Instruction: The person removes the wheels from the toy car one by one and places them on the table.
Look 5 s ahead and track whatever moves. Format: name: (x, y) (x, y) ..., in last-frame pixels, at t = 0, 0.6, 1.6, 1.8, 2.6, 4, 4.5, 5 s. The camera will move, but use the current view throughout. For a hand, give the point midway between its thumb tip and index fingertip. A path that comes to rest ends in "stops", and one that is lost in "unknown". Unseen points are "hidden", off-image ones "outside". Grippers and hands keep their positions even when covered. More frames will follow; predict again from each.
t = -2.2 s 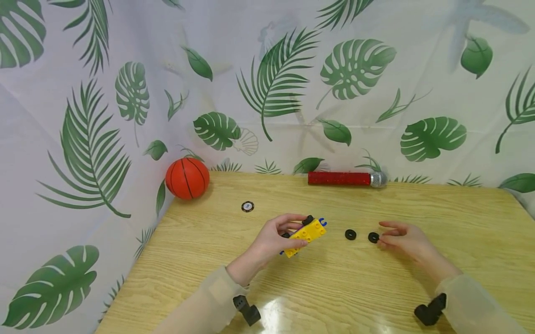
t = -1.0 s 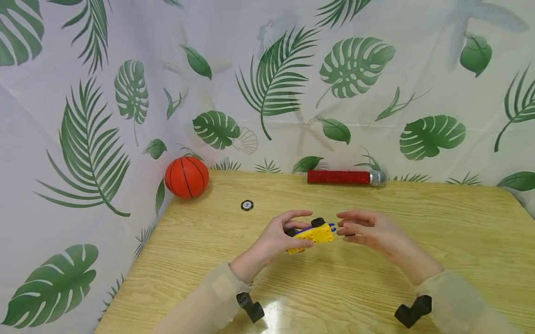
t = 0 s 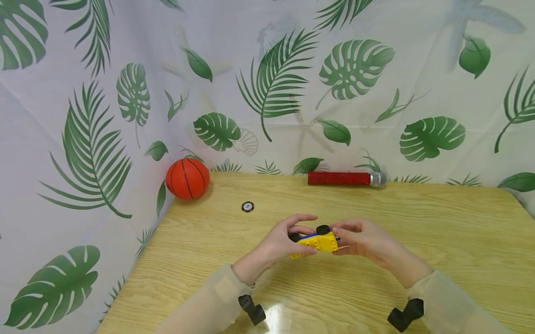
yellow and blue toy car: (316, 243) (315, 240) (318, 237) (318, 238) (316, 236) stops
black toy wheel: (323, 229) (329, 231) (334, 236) stops
black toy wheel: (294, 237) (297, 229) (304, 223) (305, 224) (307, 221) stops

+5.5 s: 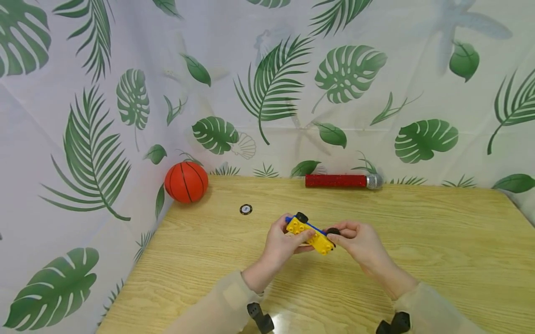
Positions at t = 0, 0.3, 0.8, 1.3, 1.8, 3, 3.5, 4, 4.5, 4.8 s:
black toy wheel: (333, 233) (334, 230) (335, 230) (341, 228) (346, 228) (365, 225) (379, 226) (384, 229) (391, 229) (396, 229)
left hand: (314, 222) (314, 217) (307, 208) (306, 207) (305, 208) (302, 208) stops
right hand: (331, 227) (332, 222) (332, 221) (337, 219) (341, 219) (360, 218) (373, 219) (379, 222) (386, 222) (388, 222)

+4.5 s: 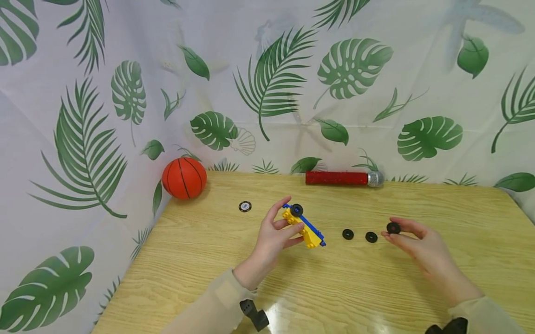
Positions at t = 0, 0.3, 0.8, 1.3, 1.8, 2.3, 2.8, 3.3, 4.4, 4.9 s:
right hand: (388, 222) (390, 221) (391, 223) (390, 228) (386, 231) (385, 231) (386, 231) (390, 233) (382, 216) (376, 213)

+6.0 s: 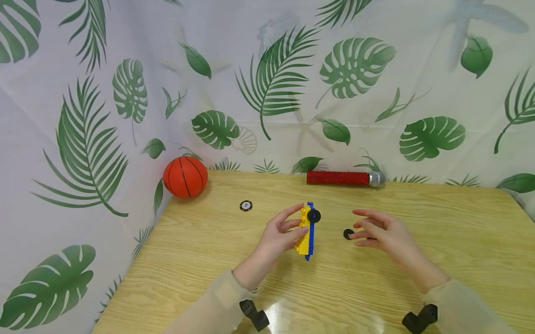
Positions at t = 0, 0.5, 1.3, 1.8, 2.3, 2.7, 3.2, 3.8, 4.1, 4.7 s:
yellow and blue toy car: (307, 232) (308, 233) (311, 234) (313, 235) (316, 239) (318, 241) stops
black toy wheel: (313, 215) (316, 217) (320, 218) (322, 220) (326, 225) (329, 228) stops
left hand: (310, 212) (312, 213) (315, 214) (317, 214) (321, 219) (323, 220) stops
right hand: (356, 210) (345, 207) (332, 210) (330, 215) (329, 221) (330, 223) (331, 225) (332, 228) stops

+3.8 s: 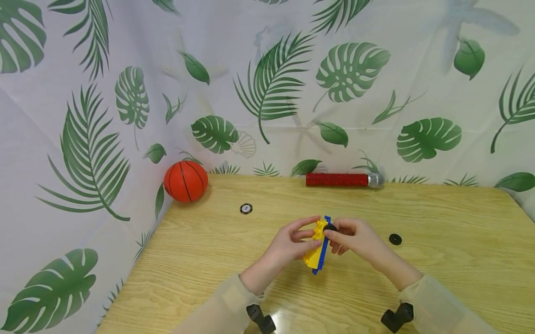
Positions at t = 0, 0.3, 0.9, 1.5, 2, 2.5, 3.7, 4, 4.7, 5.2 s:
black toy wheel: (329, 230) (331, 230) (331, 231) (331, 230) (332, 231) (332, 229) (337, 229) (342, 228) (352, 229) (361, 228)
right hand: (331, 230) (332, 231) (331, 231) (332, 232) (332, 232) (333, 231) (334, 228) (339, 229) (353, 228) (359, 224)

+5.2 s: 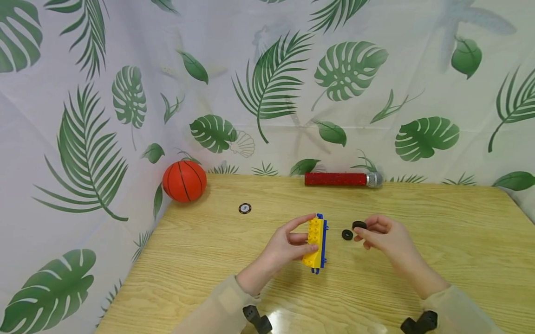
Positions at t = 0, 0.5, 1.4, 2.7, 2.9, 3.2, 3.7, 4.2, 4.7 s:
black toy wheel: (359, 226) (367, 225) (379, 225) (406, 229) (410, 230) (415, 233) (420, 237) stops
right hand: (358, 223) (365, 220) (374, 219) (398, 222) (401, 223) (407, 226) (413, 231) stops

